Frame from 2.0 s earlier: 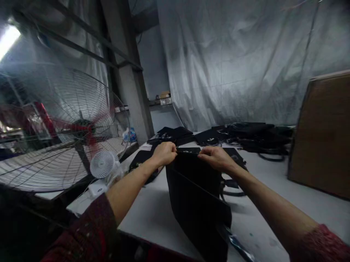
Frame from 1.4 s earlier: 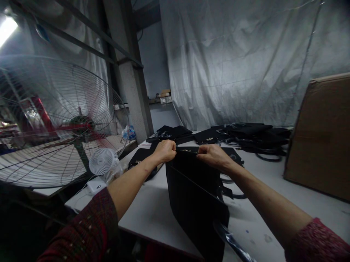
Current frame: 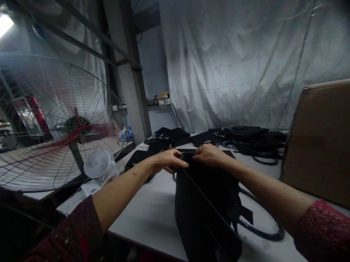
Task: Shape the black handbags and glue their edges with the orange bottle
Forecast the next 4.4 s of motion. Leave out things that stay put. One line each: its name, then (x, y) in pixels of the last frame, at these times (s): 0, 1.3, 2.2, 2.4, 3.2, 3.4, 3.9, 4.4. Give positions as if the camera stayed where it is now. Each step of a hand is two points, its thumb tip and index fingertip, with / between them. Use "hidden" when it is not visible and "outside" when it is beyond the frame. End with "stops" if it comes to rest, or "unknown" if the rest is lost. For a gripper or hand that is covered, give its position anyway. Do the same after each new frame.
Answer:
black handbag with gold clasp: (207, 204) (206, 195) (204, 193) (205, 192) (208, 192) (209, 191) (211, 191) (216, 198)
left hand: (186, 166)/(185, 159) (181, 164)/(185, 156) (182, 164)/(188, 158) (182, 162)/(186, 159) (188, 159)/(188, 158) (188, 159)/(188, 158) (189, 163)/(188, 158) (189, 162)/(191, 160)
right hand: (194, 158)/(198, 162) (195, 157)/(193, 154) (190, 156)/(192, 159) (189, 156)/(192, 158) (196, 157)/(193, 153) (195, 157)/(193, 156) (197, 157)/(196, 157) (198, 159)/(199, 161)

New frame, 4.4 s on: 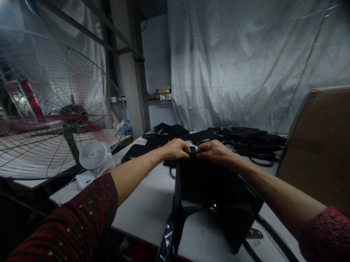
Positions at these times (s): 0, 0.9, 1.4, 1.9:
black handbag with gold clasp: (213, 195) (208, 195) (206, 188) (205, 187)
left hand: (188, 159)/(190, 157) (189, 158)/(190, 157) (193, 157)/(194, 156) (200, 157)/(198, 157)
right hand: (198, 156)/(199, 158) (198, 157)/(202, 162) (210, 157)/(209, 161) (211, 158)/(210, 158)

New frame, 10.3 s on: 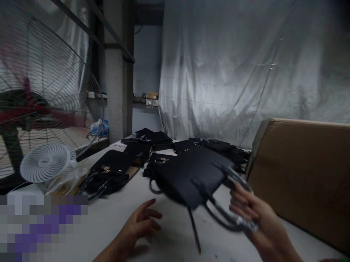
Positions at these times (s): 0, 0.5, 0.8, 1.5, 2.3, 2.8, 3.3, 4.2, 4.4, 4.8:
black handbag with gold clasp: (192, 173) (205, 143) stops
black handbag with gold clasp: hidden (196, 170) (196, 170) (205, 178) (194, 219) (206, 224) (209, 210) (214, 205) (218, 215) (204, 209)
left hand: (154, 222)/(156, 201) (158, 221)/(160, 213) (161, 220)/(162, 216) (163, 219)/(161, 216) (173, 199)/(177, 192) (182, 209)/(177, 192) (156, 199)/(157, 190) (183, 211)/(188, 195) (175, 221)/(185, 203) (164, 214)/(166, 202)
right hand: (234, 180)/(243, 196) (211, 159)/(211, 160) (208, 185)/(212, 185) (225, 183)/(223, 184) (230, 241)/(220, 219) (243, 238)/(235, 221) (269, 229)/(263, 220) (205, 220)/(199, 220) (207, 200)/(207, 200) (194, 198)/(195, 192)

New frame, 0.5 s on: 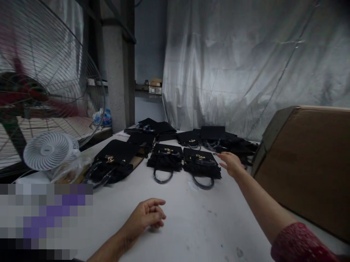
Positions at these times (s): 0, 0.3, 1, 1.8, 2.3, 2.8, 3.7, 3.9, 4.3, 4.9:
black handbag with gold clasp: (201, 162) (201, 162) (212, 170) (206, 216) (219, 223) (221, 206) (227, 201) (231, 212) (214, 205) (221, 225)
left hand: (164, 214)/(165, 204) (167, 212)/(167, 207) (169, 212)/(167, 208) (182, 193)/(184, 185) (191, 204)/(184, 186) (162, 193)/(162, 183) (194, 208)/(199, 190) (185, 220)/(196, 200) (172, 211)/(174, 196) (175, 191)/(174, 182)
right hand: (219, 151)/(219, 152) (214, 177)/(218, 177) (233, 176)/(230, 177) (244, 240)/(232, 216) (261, 239)/(250, 218) (287, 228)/(277, 217) (213, 214)/(206, 213) (215, 194)/(214, 194) (201, 191)/(202, 185) (242, 221)/(228, 201)

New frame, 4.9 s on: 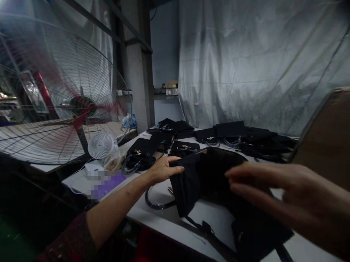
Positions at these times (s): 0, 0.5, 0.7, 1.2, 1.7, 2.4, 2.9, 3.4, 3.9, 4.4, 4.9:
black handbag with gold clasp: (224, 196) (233, 200) (234, 199) (235, 196) (231, 195) (223, 193) (219, 194) (228, 196) (227, 198) (229, 195) (229, 194)
left hand: (186, 170)/(187, 166) (190, 167)/(189, 166) (188, 166)/(188, 166) (186, 163)/(189, 162) (187, 163)/(191, 163) (184, 159)/(184, 162) (195, 152)/(195, 154) (196, 153)/(202, 153) (195, 154)/(203, 153) (200, 150)/(199, 150) (195, 151)/(198, 150)
right hand: (228, 181)/(225, 175) (208, 156)/(209, 157) (206, 153)/(209, 156) (209, 149)/(211, 152) (208, 147)/(209, 150) (205, 148)/(207, 152) (202, 150)/(202, 153) (210, 150)/(211, 152) (211, 150)/(211, 153) (211, 147)/(211, 147) (217, 149)/(218, 151)

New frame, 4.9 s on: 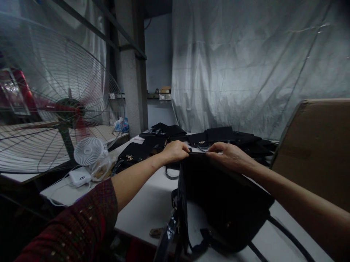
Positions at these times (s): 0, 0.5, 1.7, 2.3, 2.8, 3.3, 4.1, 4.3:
black handbag with gold clasp: (220, 198) (202, 185) (198, 187) (197, 188) (197, 186) (197, 190) (199, 192) (208, 194)
left hand: (188, 156)/(191, 155) (173, 155)/(174, 156) (193, 156)/(191, 157) (193, 156)/(191, 157) (194, 156)/(191, 157) (187, 159)/(185, 158) (185, 162)/(185, 153) (180, 168)/(181, 155)
right hand: (209, 153)/(210, 156) (233, 175)/(229, 159) (228, 168)/(226, 164) (224, 165)/(222, 166) (214, 160)/(212, 161) (207, 159)/(207, 163) (196, 157)/(196, 159) (206, 158)/(207, 162)

